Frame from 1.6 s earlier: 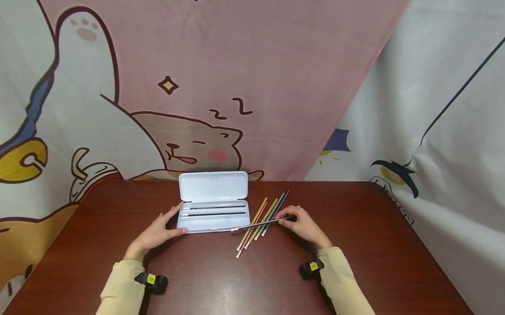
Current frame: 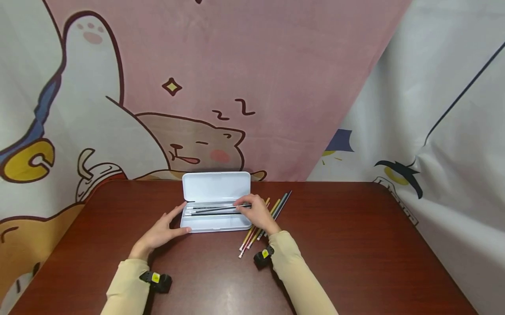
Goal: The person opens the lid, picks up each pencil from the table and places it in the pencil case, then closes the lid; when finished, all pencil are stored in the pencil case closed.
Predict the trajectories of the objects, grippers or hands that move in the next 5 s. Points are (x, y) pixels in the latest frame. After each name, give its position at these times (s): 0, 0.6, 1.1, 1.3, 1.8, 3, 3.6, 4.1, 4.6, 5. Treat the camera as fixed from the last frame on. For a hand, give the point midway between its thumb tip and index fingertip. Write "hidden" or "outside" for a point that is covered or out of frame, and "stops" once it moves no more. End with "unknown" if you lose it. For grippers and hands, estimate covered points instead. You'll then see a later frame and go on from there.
dark blue pencil: (281, 210) (281, 210) (281, 210) (281, 210) (281, 210) (280, 214) (279, 219) (279, 224) (278, 223) (274, 220)
right hand: (240, 207) (237, 208) (247, 206) (252, 207) (267, 207) (291, 204) (292, 209) (292, 215) (293, 217) (289, 218)

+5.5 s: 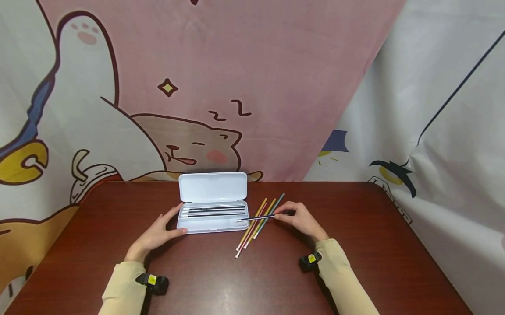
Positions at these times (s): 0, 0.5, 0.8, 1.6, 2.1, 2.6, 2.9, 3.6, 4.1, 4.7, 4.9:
dark blue pencil: (264, 217) (253, 214) (245, 213) (215, 210) stops
right hand: (280, 216) (271, 214) (262, 213) (235, 209) (228, 210) (231, 209) (238, 209) (264, 204) (278, 201) (283, 202) (285, 204)

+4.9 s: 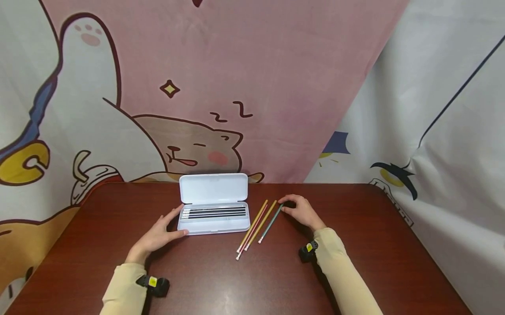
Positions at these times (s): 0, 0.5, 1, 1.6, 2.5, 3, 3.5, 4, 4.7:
teal pencil: (272, 221) (271, 224) (270, 227) (266, 227) (253, 218) (238, 216) (224, 214) (214, 214) (214, 216)
right hand: (286, 206) (287, 212) (287, 217) (285, 220) (271, 217) (258, 215) (244, 214) (234, 212) (241, 210)

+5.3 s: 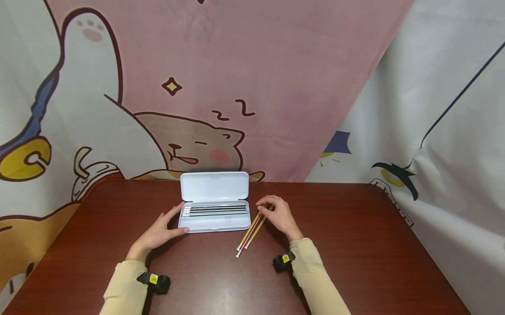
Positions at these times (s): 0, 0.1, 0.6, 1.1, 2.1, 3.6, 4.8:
yellow pencil: (260, 224) (260, 224) (261, 224) (268, 228) (269, 231) (255, 221) (230, 213)
right hand: (263, 207) (266, 207) (274, 210) (282, 216) (286, 223) (273, 220) (248, 213)

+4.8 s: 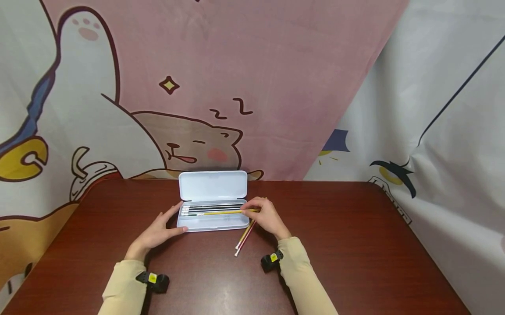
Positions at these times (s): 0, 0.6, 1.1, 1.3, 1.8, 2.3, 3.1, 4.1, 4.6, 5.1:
yellow pencil: (229, 212) (216, 209) stops
red pencil: (250, 229) (250, 229) (250, 229) (250, 229) (250, 229) (250, 229) (250, 229) (250, 229) (254, 238) (255, 245)
right hand: (246, 212) (235, 208) (227, 208) (227, 207) (234, 207) (249, 205) (267, 209) (266, 217) (267, 220) (268, 227)

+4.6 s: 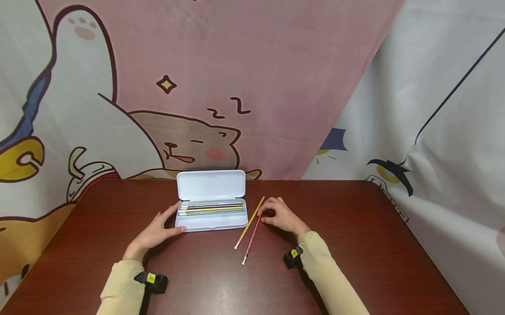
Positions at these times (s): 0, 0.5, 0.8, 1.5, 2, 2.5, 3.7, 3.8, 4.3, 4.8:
red pencil: (252, 237) (253, 244) (249, 240) (242, 233) (239, 225) (236, 214) (214, 209) stops
right hand: (265, 219) (266, 227) (267, 227) (264, 226) (262, 220) (257, 211) (236, 208) (236, 208) (235, 204) (230, 206)

